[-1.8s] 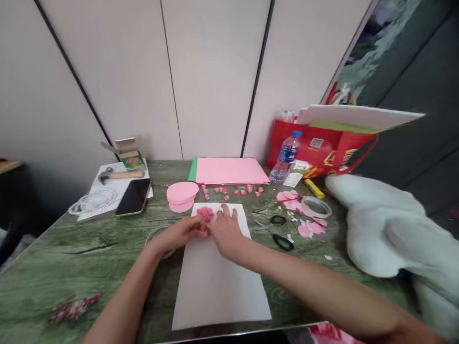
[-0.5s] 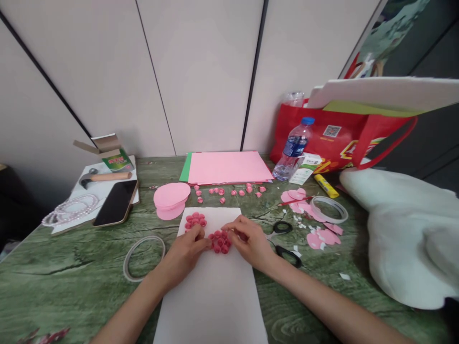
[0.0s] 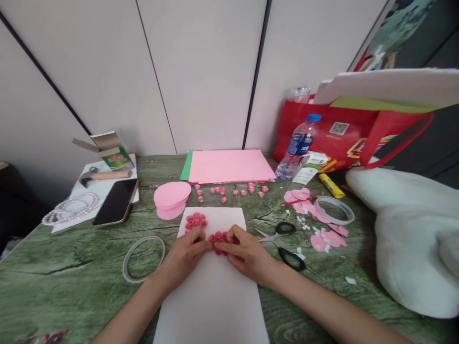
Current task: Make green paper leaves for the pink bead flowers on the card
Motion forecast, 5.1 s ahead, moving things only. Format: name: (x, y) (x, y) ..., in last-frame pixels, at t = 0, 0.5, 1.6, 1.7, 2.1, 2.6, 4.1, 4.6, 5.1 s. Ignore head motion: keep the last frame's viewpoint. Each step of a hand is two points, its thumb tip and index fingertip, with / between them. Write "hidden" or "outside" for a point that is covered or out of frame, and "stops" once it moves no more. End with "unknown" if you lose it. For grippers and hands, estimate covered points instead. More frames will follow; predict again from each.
left hand: (208, 246)/(212, 251) (211, 249)/(215, 251) (211, 255)/(216, 244) (212, 258)/(217, 244) (214, 257)/(218, 245) (214, 253)/(220, 243) (212, 251)/(214, 222) (196, 237)/(187, 208) (189, 228)/(189, 231)
right hand: (230, 250)/(213, 248) (229, 249)/(213, 247) (236, 236)/(230, 236) (233, 242)/(227, 242) (228, 247)/(221, 245) (225, 252)/(215, 245) (227, 252)/(218, 230) (220, 267)/(207, 244) (226, 248)/(217, 228)

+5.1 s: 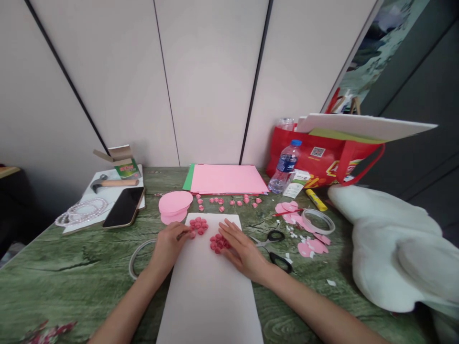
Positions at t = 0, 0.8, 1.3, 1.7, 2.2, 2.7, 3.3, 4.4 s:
white card with pink flowers: (212, 282) (212, 282) (212, 282) (212, 282) (212, 282) (212, 282) (212, 282) (210, 272)
right hand: (224, 249)/(217, 230) (223, 250)/(217, 235) (215, 253)/(209, 238) (199, 250)/(193, 230) (198, 248)/(192, 229) (195, 252)/(192, 227) (199, 248)/(194, 226) (246, 273)/(240, 249)

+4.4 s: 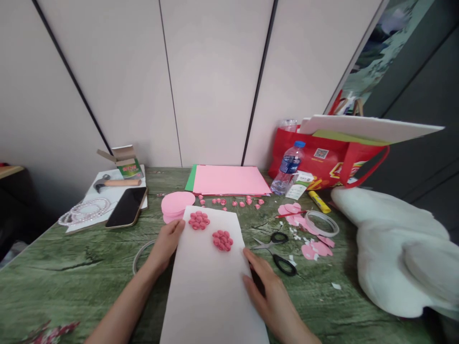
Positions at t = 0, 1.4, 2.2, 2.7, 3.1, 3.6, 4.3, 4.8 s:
white card with pink flowers: (213, 273) (230, 277) (227, 278) (229, 278) (228, 279) (228, 280) stops
red pencil: (291, 214) hidden (268, 227) (253, 222) (248, 237) (228, 268) (224, 264) (236, 301)
right hand: (250, 275)/(243, 250) (284, 203)/(283, 201) (252, 215)/(251, 221) (250, 217)/(246, 220) (244, 232)/(239, 234) (223, 268)/(214, 256) (218, 264)/(207, 257) (231, 297)/(217, 280)

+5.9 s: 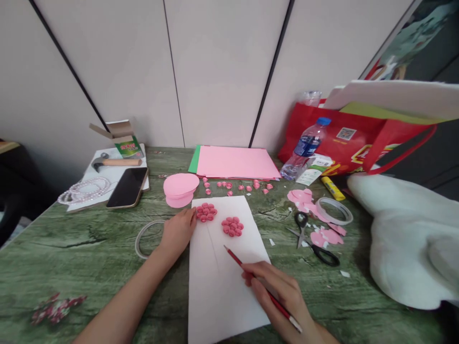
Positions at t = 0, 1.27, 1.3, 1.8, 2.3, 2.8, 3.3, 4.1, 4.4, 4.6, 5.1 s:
red pencil: (261, 288) (228, 246) (228, 246) (236, 264) (243, 277) (242, 271) (238, 268) (243, 265) (245, 266) (242, 269) (240, 271)
right hand: (254, 285)/(241, 270) (223, 246)/(214, 237) (223, 246)/(214, 237) (231, 264)/(221, 254) (239, 279)/(226, 265) (236, 272)/(225, 259) (233, 270)/(222, 256) (238, 265)/(227, 251) (241, 265)/(230, 252) (237, 267)/(228, 251) (232, 265)/(225, 255)

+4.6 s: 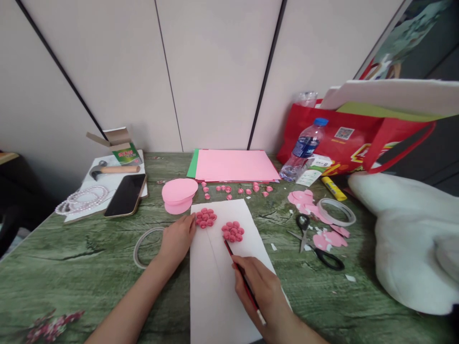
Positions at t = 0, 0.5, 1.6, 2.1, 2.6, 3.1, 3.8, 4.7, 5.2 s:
red pencil: (244, 279) (243, 281) (243, 283) (274, 284) (273, 299) (252, 263) (237, 245) (247, 253) (250, 253)
right hand: (239, 276)/(228, 260) (234, 274)/(226, 264) (232, 277)/(223, 269) (261, 285)/(253, 287) (260, 298)/(248, 297) (246, 266)/(238, 263) (239, 247)/(229, 243) (243, 249)/(238, 251) (243, 248)/(235, 251)

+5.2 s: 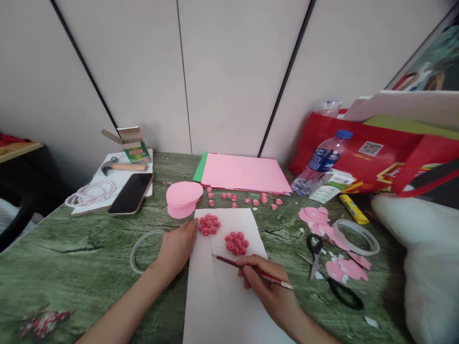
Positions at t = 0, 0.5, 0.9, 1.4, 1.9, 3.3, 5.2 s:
white card with pink flowers: (232, 280) (231, 282) (231, 281) (231, 281) (232, 279) (228, 259) (228, 259)
red pencil: (252, 271) (269, 281) (270, 282) (269, 288) (283, 242) (276, 247) (276, 247)
left hand: (193, 230)/(196, 222) (193, 230)/(196, 221) (193, 229)/(196, 221) (194, 229)/(196, 222) (190, 225)/(194, 215) (201, 177)/(200, 172) (203, 169)/(200, 169)
right hand: (244, 267)/(236, 269) (254, 268)/(257, 289) (258, 264)/(257, 288) (252, 271)/(259, 289) (283, 240)/(270, 238) (224, 178)/(225, 175) (224, 172)/(225, 170)

